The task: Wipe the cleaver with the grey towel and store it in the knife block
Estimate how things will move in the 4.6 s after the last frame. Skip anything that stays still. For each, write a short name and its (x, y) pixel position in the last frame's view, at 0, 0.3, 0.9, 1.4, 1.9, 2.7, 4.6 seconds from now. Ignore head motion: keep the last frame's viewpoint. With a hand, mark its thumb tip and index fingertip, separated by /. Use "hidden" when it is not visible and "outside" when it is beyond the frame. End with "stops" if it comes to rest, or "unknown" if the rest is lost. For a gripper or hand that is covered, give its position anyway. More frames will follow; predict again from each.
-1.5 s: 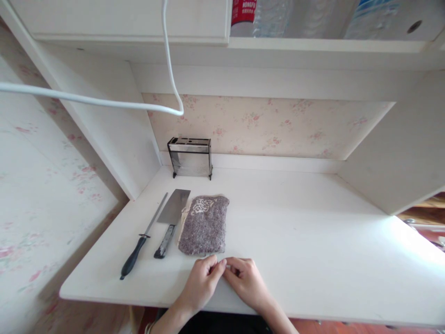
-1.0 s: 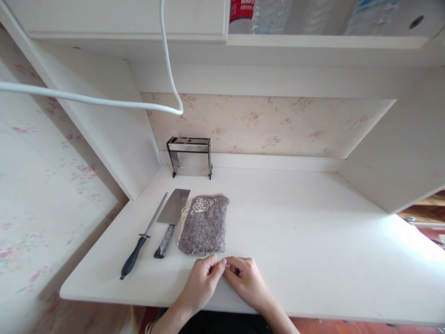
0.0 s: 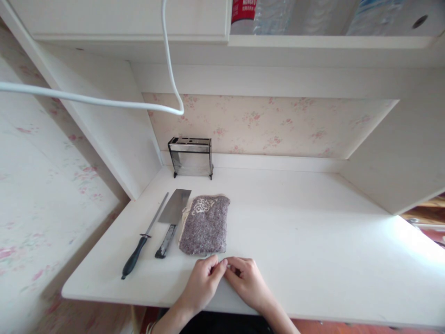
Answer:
metal knife block: (191, 158) (191, 158) (191, 158) (191, 158) (191, 158) (191, 158) (243, 159)
left hand: (225, 260)/(213, 275) (225, 261)/(213, 276) (225, 262)/(213, 277) (224, 262)/(212, 277) (224, 261)/(212, 276) (169, 164)/(169, 159) (224, 147)/(225, 144)
right hand: (225, 266)/(227, 279) (224, 266)/(226, 278) (224, 266)/(226, 279) (223, 267)/(223, 277) (223, 265)/(224, 276) (223, 189)/(224, 180) unknown

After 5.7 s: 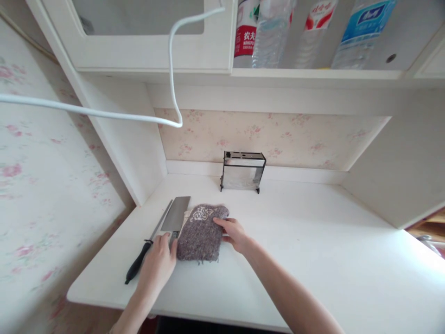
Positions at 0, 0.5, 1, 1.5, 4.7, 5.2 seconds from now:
steel cleaver: (175, 221) (175, 221) (194, 215) (234, 221) (236, 206) (223, 208)
grey patterned towel: (202, 233) (210, 233) (254, 227) (269, 225) (241, 232) (256, 212)
left hand: (176, 242)/(173, 237) (177, 237)/(173, 242) (197, 240)/(193, 231) (227, 267)/(226, 245) (219, 253)/(226, 266) unknown
right hand: (214, 219)/(215, 221) (221, 225)/(224, 215) (263, 230)/(267, 221) (269, 228)/(269, 219) (235, 236)/(236, 220) (250, 212)/(255, 197)

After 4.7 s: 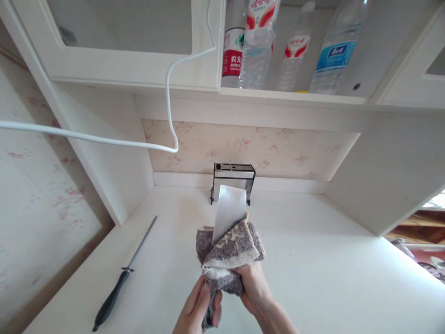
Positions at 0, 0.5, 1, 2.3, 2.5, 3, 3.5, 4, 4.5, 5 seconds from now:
steel cleaver: (227, 225) (213, 228) (198, 231) (225, 258) (208, 238) (233, 227) (228, 265) (233, 236) (230, 254) (247, 256)
grey patterned towel: (232, 254) (247, 230) (270, 230) (276, 239) (277, 240) (236, 258) (275, 224) (265, 258) (245, 242) (267, 242)
right hand: (225, 260)/(227, 240) (241, 231)/(246, 213) (282, 227)/(271, 219) unknown

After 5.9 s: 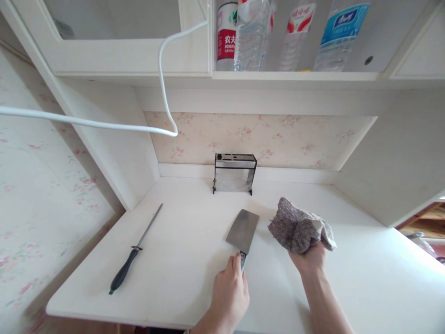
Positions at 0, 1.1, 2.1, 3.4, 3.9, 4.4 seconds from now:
grey patterned towel: (300, 229) (291, 233) (153, 235) (146, 235) (167, 243) (167, 246)
black-handled honing steel: (137, 249) (137, 249) (137, 249) (206, 234) (191, 253) (191, 258)
left hand: (239, 272)/(241, 256) (251, 276)/(250, 267) (146, 237)/(151, 225) (144, 229)/(140, 220) (138, 236)/(161, 227) unknown
right hand: (315, 225)/(305, 217) (306, 229)/(294, 223) (162, 275)/(165, 260) (205, 243)/(210, 240) (195, 267)/(193, 272) (185, 280)/(185, 291)

